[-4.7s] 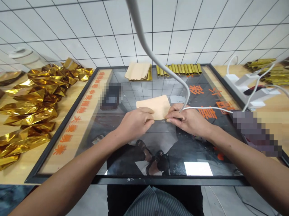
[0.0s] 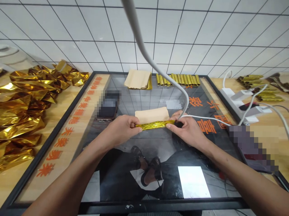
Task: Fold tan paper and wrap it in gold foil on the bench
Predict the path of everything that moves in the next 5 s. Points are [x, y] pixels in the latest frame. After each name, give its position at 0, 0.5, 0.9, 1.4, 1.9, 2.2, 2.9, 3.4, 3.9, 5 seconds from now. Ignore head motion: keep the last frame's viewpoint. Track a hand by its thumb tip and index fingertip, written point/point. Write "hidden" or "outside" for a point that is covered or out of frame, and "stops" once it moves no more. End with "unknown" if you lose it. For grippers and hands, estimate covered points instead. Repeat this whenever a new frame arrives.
left hand: [142, 129]/[136, 133] [140, 131]/[139, 135] [142, 129]/[136, 135] [142, 127]/[133, 132] [141, 127]/[134, 132] [141, 127]/[134, 132] [140, 127]/[134, 132] [141, 127]/[134, 132] [140, 127]/[135, 132] [145, 129]/[152, 129]

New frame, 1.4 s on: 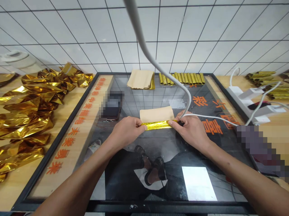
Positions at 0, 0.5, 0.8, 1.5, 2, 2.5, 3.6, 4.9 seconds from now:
left hand: [145, 127]/[136, 132] [144, 127]/[137, 132] [144, 127]/[137, 132] [143, 127]/[137, 132] [144, 127]/[137, 132] [143, 127]/[138, 132] [148, 129]/[156, 129] [161, 141]/[161, 130]

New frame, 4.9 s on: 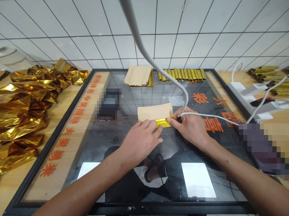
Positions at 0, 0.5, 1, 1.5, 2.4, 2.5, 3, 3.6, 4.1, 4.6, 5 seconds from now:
left hand: [160, 140]/[160, 129] [162, 141]/[159, 130] [161, 141]/[157, 134] [160, 138]/[155, 135] [160, 137]/[155, 135] [160, 136]/[155, 134] [160, 137]/[155, 135] [160, 137]/[156, 134] [161, 138]/[158, 133] [160, 139]/[154, 128] [150, 142]/[145, 131]
right hand: [170, 118]/[175, 122] [168, 132]/[161, 121] [173, 140]/[158, 126] [171, 140]/[158, 126] [169, 140]/[158, 126] [168, 140]/[158, 126] [168, 140]/[157, 126] [168, 140]/[158, 126] [169, 139]/[159, 126] stops

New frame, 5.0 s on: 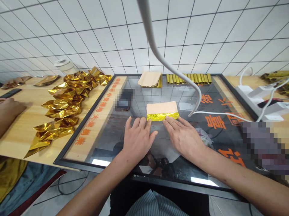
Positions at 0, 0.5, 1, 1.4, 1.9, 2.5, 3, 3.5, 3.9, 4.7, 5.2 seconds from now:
left hand: [155, 131]/[151, 122] [167, 136]/[165, 119] [166, 137]/[166, 121] [167, 136]/[166, 123] [167, 136]/[166, 123] [165, 135]/[165, 120] [164, 136]/[159, 121] [178, 135]/[171, 116] [175, 134]/[164, 116] [169, 133]/[166, 117] [168, 134]/[164, 117]
right hand: [171, 130]/[163, 121] [170, 131]/[164, 120] [171, 130]/[167, 120] [173, 127]/[172, 119] [169, 125]/[170, 113] [162, 131]/[162, 117] [162, 131]/[163, 118] [166, 132]/[162, 118] [164, 130]/[163, 117] [163, 129]/[162, 113] [164, 129]/[163, 116]

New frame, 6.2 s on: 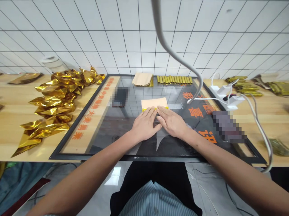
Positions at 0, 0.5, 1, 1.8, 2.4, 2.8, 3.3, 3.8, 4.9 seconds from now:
left hand: [161, 124]/[157, 111] [160, 125]/[155, 111] [159, 125]/[154, 111] [154, 127]/[150, 113] [154, 128]/[150, 114] [151, 127]/[149, 114] [147, 125]/[143, 113] [159, 124]/[156, 111] [158, 125]/[156, 111]
right hand: [158, 118]/[157, 110] [158, 117]/[157, 110] [160, 117]/[160, 109] [163, 118]/[164, 108] [154, 120]/[154, 110] [160, 119]/[159, 109] [160, 119]/[158, 109] [161, 119]/[159, 110] [158, 119]/[156, 110]

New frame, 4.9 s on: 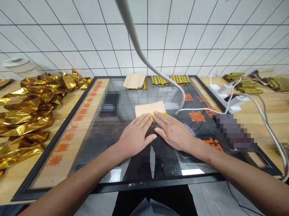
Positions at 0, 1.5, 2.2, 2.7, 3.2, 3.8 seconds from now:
left hand: [157, 135]/[153, 118] [146, 138]/[145, 121] [142, 139]/[141, 124] [143, 138]/[144, 123] [153, 132]/[154, 122] [141, 112]/[149, 101]
right hand: [156, 129]/[153, 116] [148, 133]/[146, 119] [164, 127]/[160, 116] [158, 114]/[155, 105] [158, 109]/[156, 102] [160, 107]/[159, 110]

